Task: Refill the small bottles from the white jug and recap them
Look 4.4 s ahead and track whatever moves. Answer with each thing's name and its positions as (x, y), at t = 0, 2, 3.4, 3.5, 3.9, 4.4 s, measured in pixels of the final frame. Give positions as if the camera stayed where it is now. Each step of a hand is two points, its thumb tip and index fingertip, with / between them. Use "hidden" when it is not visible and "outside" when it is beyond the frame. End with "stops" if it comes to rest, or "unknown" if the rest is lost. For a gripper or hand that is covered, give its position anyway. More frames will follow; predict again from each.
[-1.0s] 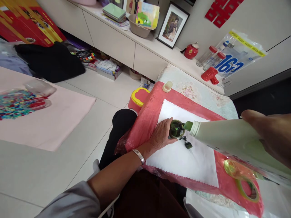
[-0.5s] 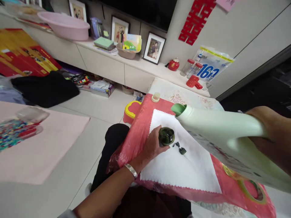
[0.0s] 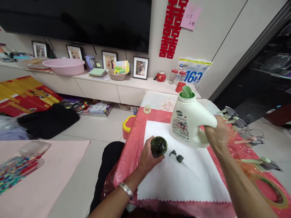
black pump cap with tube: (179, 158) hidden (168, 140) (166, 140) (169, 140) (169, 141)
left hand: (162, 156)/(152, 137) (168, 163)/(157, 138) stops

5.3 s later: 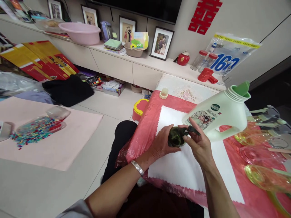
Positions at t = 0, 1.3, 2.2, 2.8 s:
small dark green bottle: (176, 137) (230, 152) (232, 150) (232, 150)
black pump cap with tube: (188, 131) (254, 151) (252, 150) (255, 148)
left hand: (182, 152)/(174, 126) (173, 138)/(172, 130) stops
right hand: (185, 135)/(190, 118) (246, 148)/(247, 151) (240, 150)/(260, 150) (235, 160)/(249, 161)

